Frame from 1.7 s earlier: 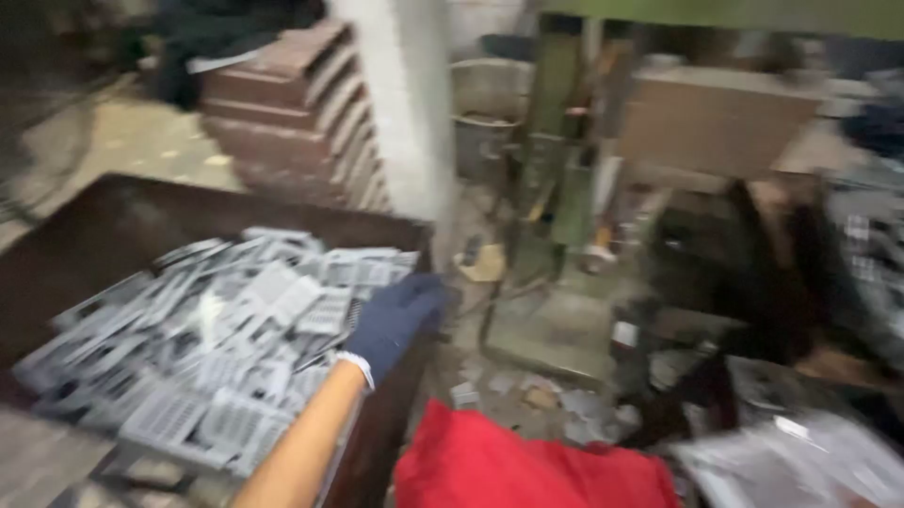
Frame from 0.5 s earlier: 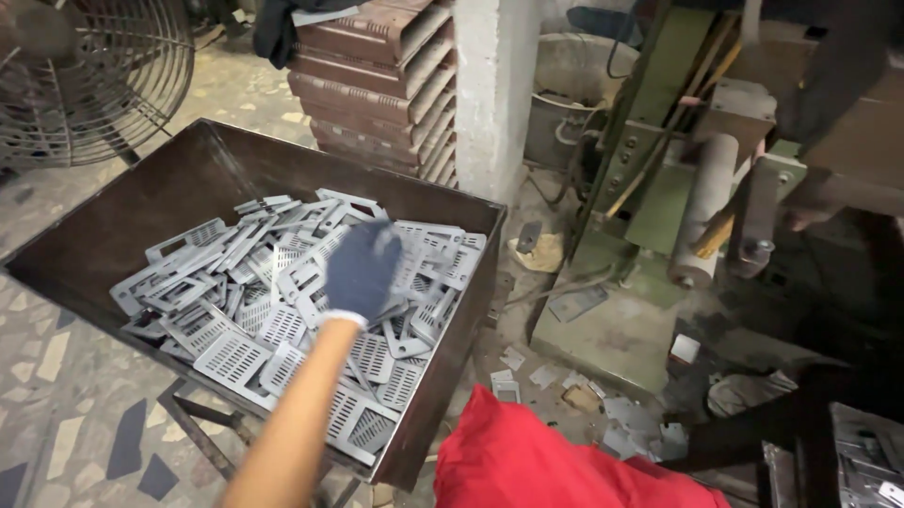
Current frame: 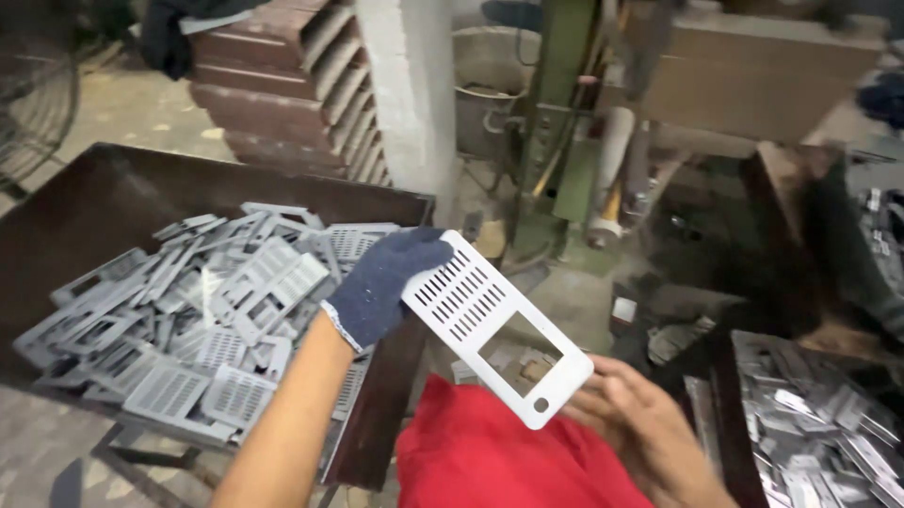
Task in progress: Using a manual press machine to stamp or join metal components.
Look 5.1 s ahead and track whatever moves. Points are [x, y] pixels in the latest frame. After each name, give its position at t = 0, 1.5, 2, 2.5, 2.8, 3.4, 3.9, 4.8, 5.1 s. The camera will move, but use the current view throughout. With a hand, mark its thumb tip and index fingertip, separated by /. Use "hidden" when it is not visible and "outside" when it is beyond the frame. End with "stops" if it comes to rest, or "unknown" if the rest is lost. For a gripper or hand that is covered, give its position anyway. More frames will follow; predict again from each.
slotted metal panel with window: [496, 327] [584, 346] [596, 356] [577, 335] [582, 330] [580, 323] [584, 315] [632, 179] [627, 191]
small metal hinge: hidden [779, 438] [618, 398] [599, 371] [608, 370] [610, 362] [615, 354] [670, 199] [666, 210]
left hand: [431, 278]/[447, 247] [578, 388]/[581, 350] [585, 405]/[594, 373] [573, 375]/[573, 343] [569, 363]/[574, 338] [562, 360]/[567, 337] [564, 355]/[573, 339] [618, 203]/[616, 195] [617, 210]/[613, 209]
right hand: [601, 379]/[570, 365] [785, 461]/[779, 458] [627, 420]/[624, 416] [654, 408]/[663, 390] [655, 404]/[639, 393] [663, 396]/[650, 385] [674, 384]/[662, 379] [734, 214]/[733, 220] [724, 222]/[725, 229]

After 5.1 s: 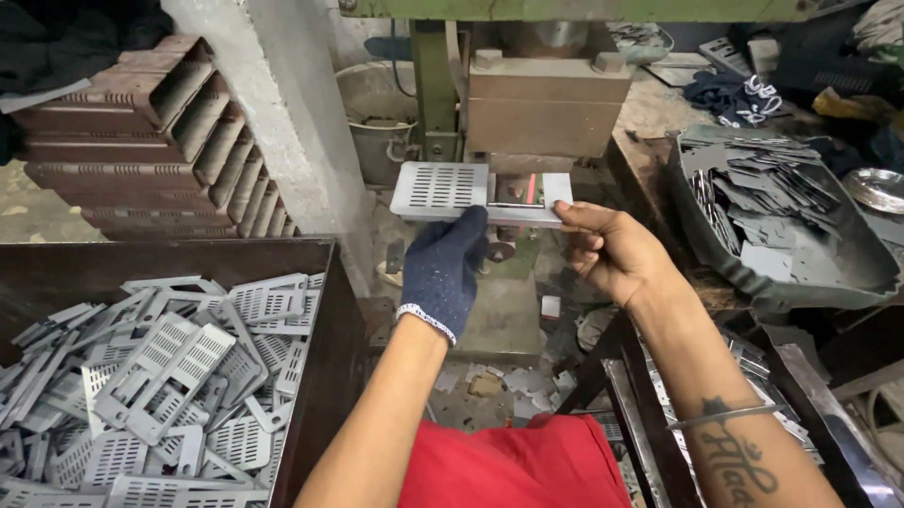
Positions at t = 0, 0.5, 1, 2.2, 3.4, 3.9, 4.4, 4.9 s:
slotted metal panel with window: [482, 195] [478, 197] [493, 197] [454, 197] hidden hidden [474, 390] [557, 305]
small metal hinge: [517, 206] [515, 207] [527, 206] [480, 208] hidden hidden [450, 405] [537, 323]
flat gray metal cover plate: hidden hidden hidden hidden [778, 270] [796, 269] [793, 257] [589, 303]
left hand: [475, 213]/[473, 213] [466, 216]/[466, 214] [461, 213]/[457, 217] [423, 214]/[423, 210] unknown
right hand: [565, 208]/[568, 213] [562, 207]/[563, 213] [578, 208]/[580, 212] [577, 222]/[575, 227] [800, 247]/[792, 244] [774, 270]/[821, 246] [806, 254]/[822, 250] [624, 314]/[624, 294]

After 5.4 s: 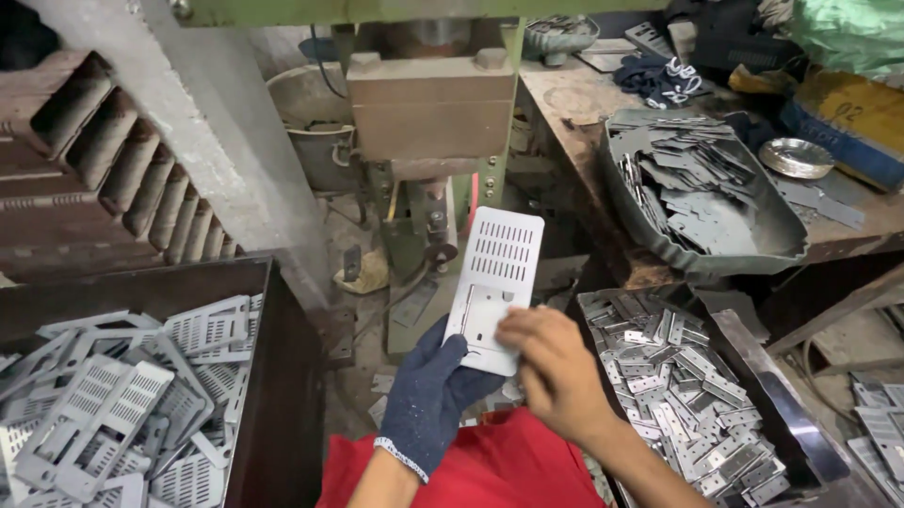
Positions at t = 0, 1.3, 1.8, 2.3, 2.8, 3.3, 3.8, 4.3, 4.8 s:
slotted metal panel with window: [493, 289] [490, 300] [489, 299] [490, 295] [488, 290] [478, 249] [462, 220] stops
small metal hinge: [465, 310] [455, 311] [454, 310] [455, 305] [453, 298] [443, 253] [430, 221] stops
flat gray metal cover plate: [490, 319] [483, 326] [482, 325] [482, 320] [480, 314] [472, 267] [462, 229] [459, 226] [462, 218]
left hand: [455, 341]/[468, 315] [440, 341]/[447, 323] [438, 338]/[443, 323] [440, 334]/[436, 311] [436, 328]/[422, 296] [430, 285]/[412, 249] [421, 244]/[405, 223] [415, 250]/[420, 233] [421, 241]/[424, 221]
right hand: [523, 357]/[507, 328] [525, 308]/[521, 309] [523, 309]/[519, 310] [527, 303]/[525, 308] [528, 299]/[524, 300] [522, 245]/[522, 248] [501, 206]/[492, 204] [500, 202]/[489, 198] [502, 187]/[494, 187]

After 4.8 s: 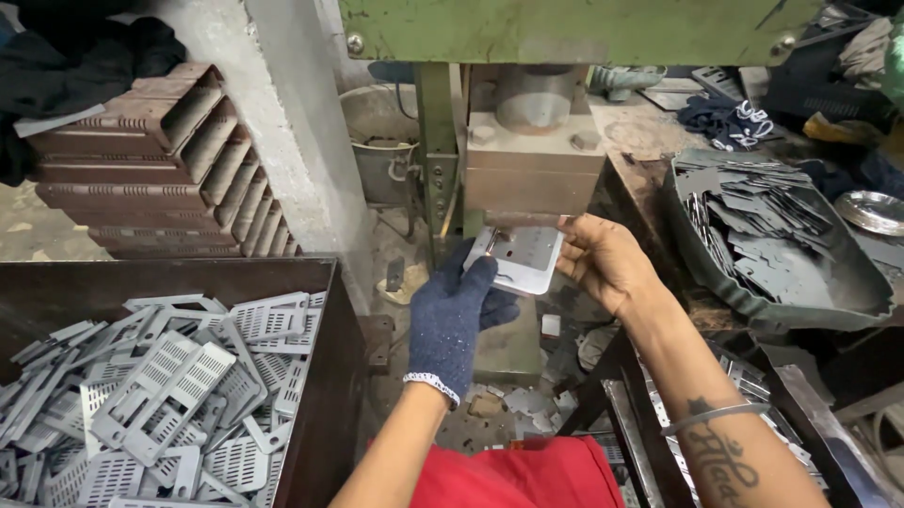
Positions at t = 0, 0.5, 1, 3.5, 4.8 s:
slotted metal panel with window: [181, 402] [181, 402] [181, 402] hidden [483, 371]
small metal hinge: hidden hidden hidden [731, 373] [524, 376]
right hand: [565, 221]/[557, 220] [566, 214]/[557, 212] [573, 217]/[563, 216] [701, 399]/[704, 376] [559, 397]/[535, 381]

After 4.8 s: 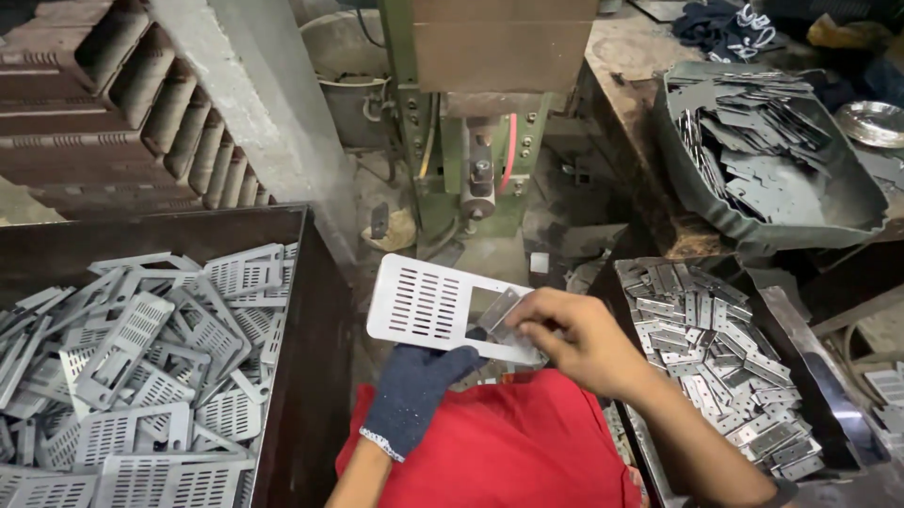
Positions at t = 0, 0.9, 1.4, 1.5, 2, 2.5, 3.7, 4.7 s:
slotted metal panel with window: [456, 310] [451, 311] [452, 308] [451, 306] [427, 287] [428, 278] [432, 139] [443, 132]
small metal hinge: [499, 312] [485, 330] [485, 333] [485, 331] [469, 300] [476, 294] [481, 165] [487, 151]
left hand: [467, 352]/[472, 333] [469, 358]/[470, 344] [468, 355]/[470, 339] [467, 352]/[470, 340] [440, 321]/[437, 290] [425, 309]/[431, 286] [435, 182]/[437, 178] [387, 167]/[396, 164]
right hand: [535, 330]/[510, 316] [508, 345]/[490, 319] [504, 348]/[497, 332] [503, 349]/[496, 333] [528, 314]/[535, 290] [527, 313]/[518, 306] [543, 171]/[541, 178] [540, 151]/[541, 158]

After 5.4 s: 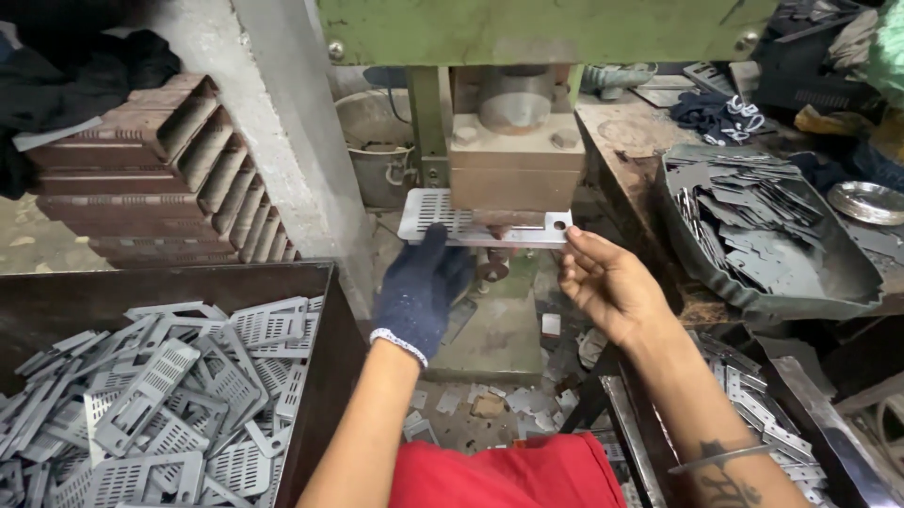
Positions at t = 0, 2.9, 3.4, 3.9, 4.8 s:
slotted metal panel with window: [484, 220] [271, 427] [247, 450] [311, 422] [485, 348]
small metal hinge: [517, 227] hidden hidden hidden [468, 366]
flat gray metal cover plate: hidden hidden hidden [769, 254] [600, 298]
left hand: [434, 233]/[437, 230] [289, 446]/[272, 440] [276, 484]/[275, 479] [234, 491]/[243, 471] [449, 396]/[460, 371]

